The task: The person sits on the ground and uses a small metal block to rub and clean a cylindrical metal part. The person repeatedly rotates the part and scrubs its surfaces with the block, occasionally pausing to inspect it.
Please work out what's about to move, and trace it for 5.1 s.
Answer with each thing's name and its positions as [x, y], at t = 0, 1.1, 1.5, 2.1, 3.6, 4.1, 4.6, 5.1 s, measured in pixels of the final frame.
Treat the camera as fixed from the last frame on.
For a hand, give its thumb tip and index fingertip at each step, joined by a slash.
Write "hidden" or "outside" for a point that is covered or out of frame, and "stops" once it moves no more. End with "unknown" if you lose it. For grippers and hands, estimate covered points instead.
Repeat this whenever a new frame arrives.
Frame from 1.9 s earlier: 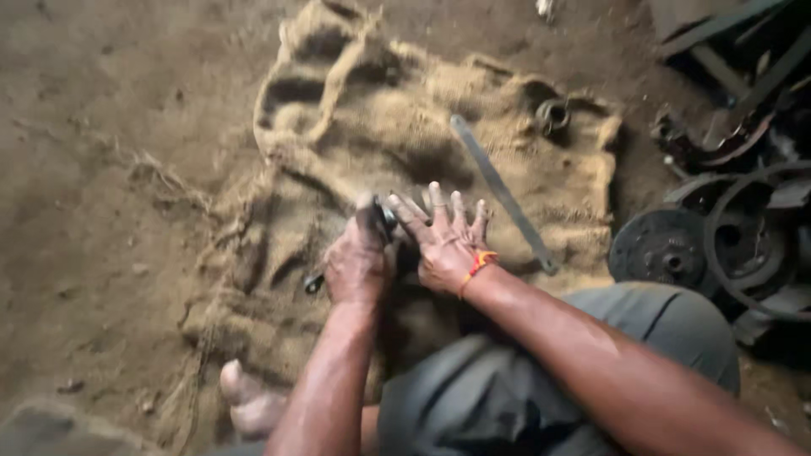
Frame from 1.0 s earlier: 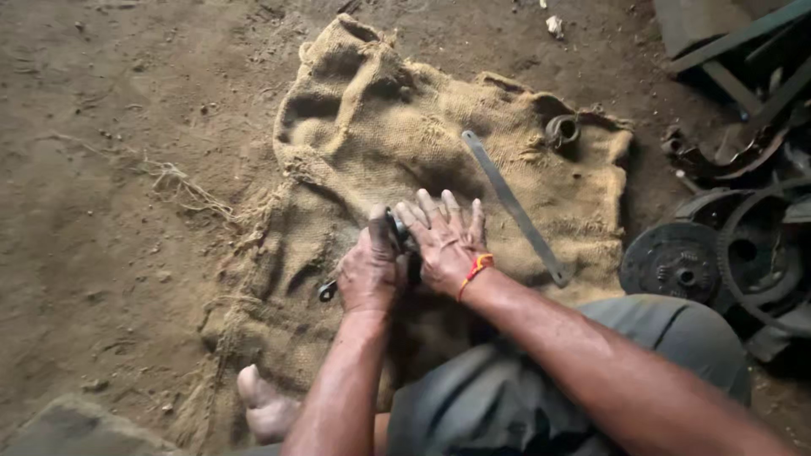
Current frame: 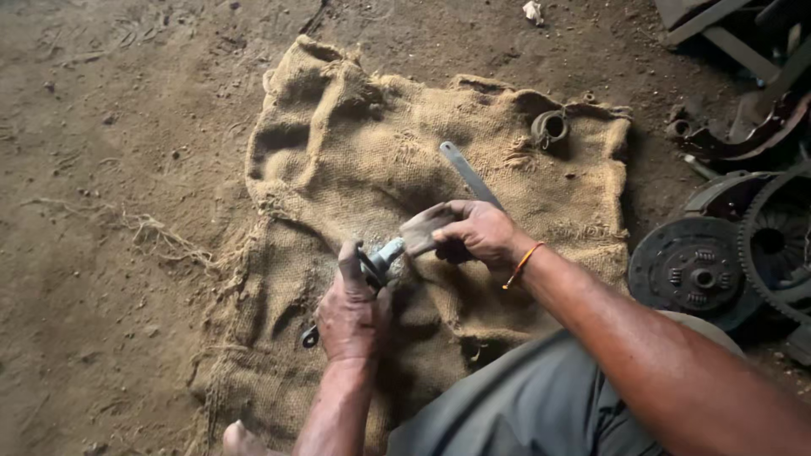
small flat dark scrubbing block: [427, 229] [429, 224] [411, 217] [406, 286] stops
right hand: [437, 233]/[427, 223] [434, 240]/[418, 221] [415, 235]/[394, 209] [425, 302]/[388, 244] [425, 334]/[384, 255] [407, 302]/[369, 236] [428, 309]/[385, 241] [430, 331]/[399, 250]

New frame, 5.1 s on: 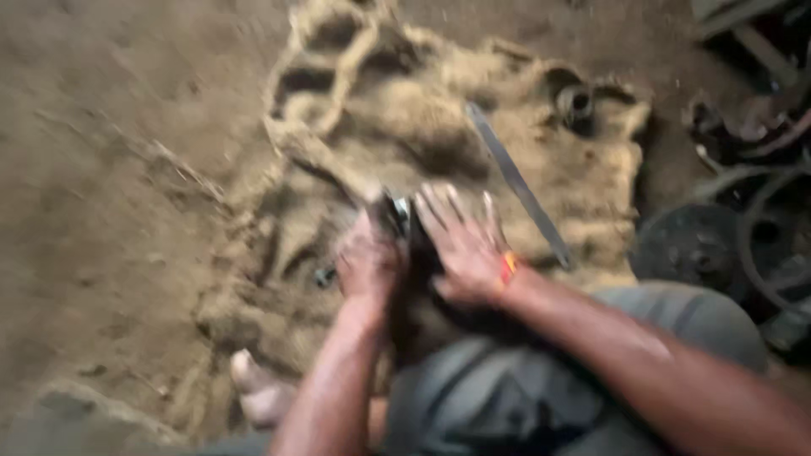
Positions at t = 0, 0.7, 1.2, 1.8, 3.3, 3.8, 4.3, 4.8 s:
small flat dark scrubbing block: [422, 243] [415, 219] [412, 230] [415, 235] [434, 229] [434, 225] [444, 201] [449, 203]
left hand: [395, 229]/[381, 190] [397, 236]/[374, 185] [402, 230]/[375, 197] [401, 240]/[382, 200] [407, 247]/[389, 199] [381, 238]/[370, 209] [376, 229]/[368, 215] [375, 231]/[369, 215]
right hand: [441, 286]/[421, 205] [441, 262]/[416, 187] [446, 269]/[414, 198] [441, 268]/[420, 188] [456, 198]/[458, 199] [420, 232]/[435, 214] [457, 190]/[451, 189] [450, 197]/[452, 185]

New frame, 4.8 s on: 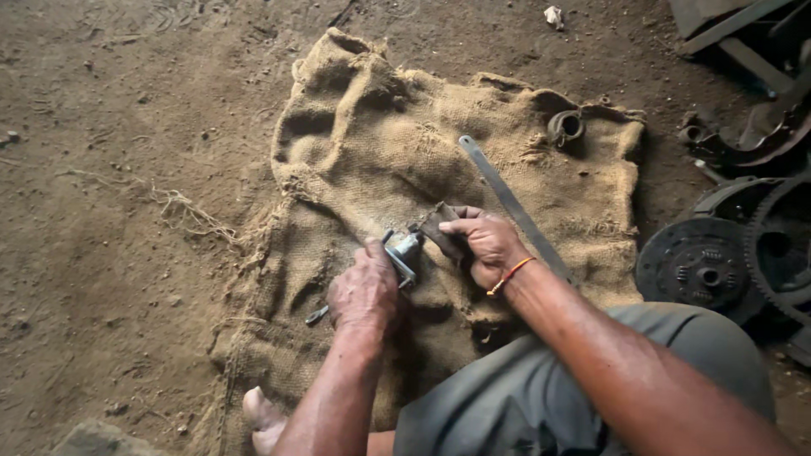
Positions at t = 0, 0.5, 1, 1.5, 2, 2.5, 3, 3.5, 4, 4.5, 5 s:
small flat dark scrubbing block: [445, 231] [433, 234] [421, 237] [416, 237] [411, 237] [416, 248] [417, 242] [423, 256] [420, 250] stops
right hand: [445, 225]/[446, 213] [431, 254]/[403, 228] [433, 299]/[398, 241] [433, 298]/[402, 232] [432, 306]/[398, 241] [432, 309]/[397, 244] [426, 298]/[398, 238] [437, 306]/[400, 237] [430, 297]/[401, 227] [425, 310]/[392, 240] [431, 312]/[396, 245]

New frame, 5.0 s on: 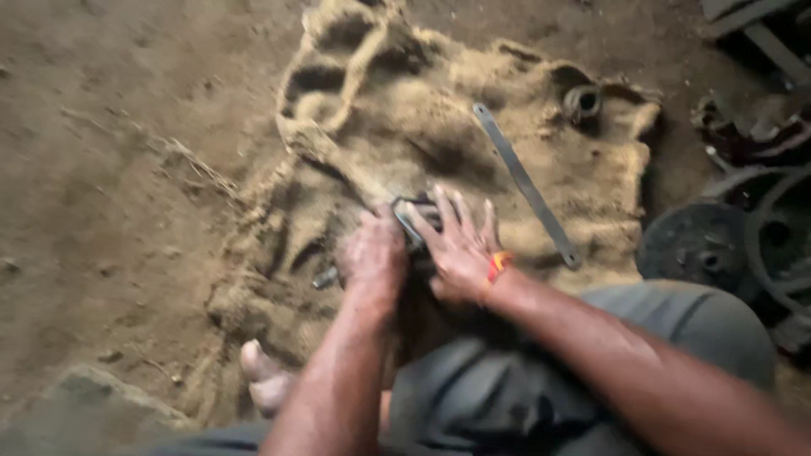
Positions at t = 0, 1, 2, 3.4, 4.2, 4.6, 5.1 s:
small flat dark scrubbing block: [428, 217] [432, 216] [426, 207] [433, 235] [440, 221] [429, 214] [435, 214]
left hand: [387, 226]/[380, 213] [389, 224]/[379, 213] [389, 223]/[376, 202] [393, 236]/[370, 199] [421, 256]/[378, 212] [422, 252]/[373, 202] [428, 253]/[375, 200]
right hand: [441, 281]/[410, 213] [443, 272]/[419, 195] [440, 269]/[411, 197] [444, 280]/[435, 223] [457, 208]/[454, 199] [442, 199]/[439, 195] [453, 201]/[450, 193]

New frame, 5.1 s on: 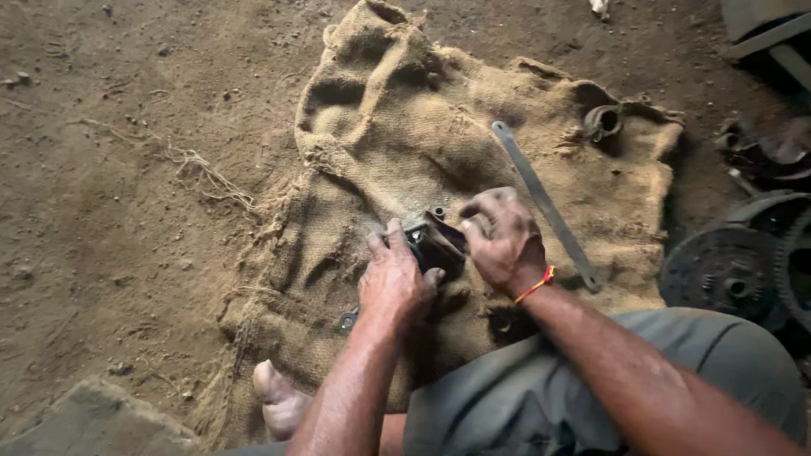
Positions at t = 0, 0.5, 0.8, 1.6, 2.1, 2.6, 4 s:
right hand: [466, 222]/[463, 213] [448, 274]/[422, 226] [460, 287]/[427, 235] [460, 283]/[422, 220] [444, 290]/[406, 225] [449, 289]/[414, 227] [458, 292]/[425, 234]

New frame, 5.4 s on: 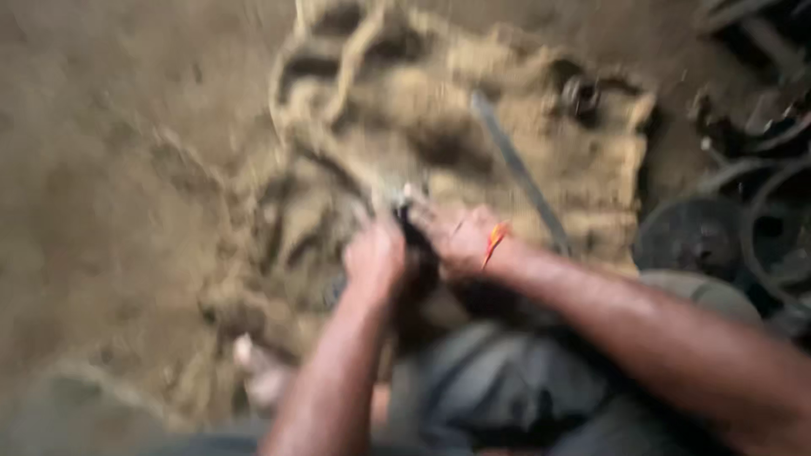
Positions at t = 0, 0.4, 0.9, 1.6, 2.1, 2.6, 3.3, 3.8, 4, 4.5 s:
cylindrical metal part with lever arm: [405, 225] [407, 229] [407, 227] [404, 210] [402, 223] [409, 226] [409, 224] [412, 224] [417, 233] [405, 251]
small flat dark scrubbing block: hidden hidden hidden [465, 165] [421, 234] [424, 240] [428, 240] [436, 226] [445, 217] [446, 217]
left hand: [411, 255]/[376, 208] [420, 262]/[371, 206] [414, 262]/[372, 201] [399, 233]/[382, 189] [388, 214]/[385, 205] [400, 218]/[397, 206] [396, 216]/[388, 204] [395, 219]/[389, 202] [401, 252]/[399, 208] [401, 280]/[363, 218]
right hand: [438, 260]/[412, 205] [445, 262]/[410, 212] [451, 291]/[422, 252] [470, 167]/[465, 156] [437, 270]/[408, 204] [433, 273]/[411, 201] [451, 275]/[415, 202] [452, 284]/[426, 208] [453, 274]/[426, 204] [452, 273]/[424, 208]

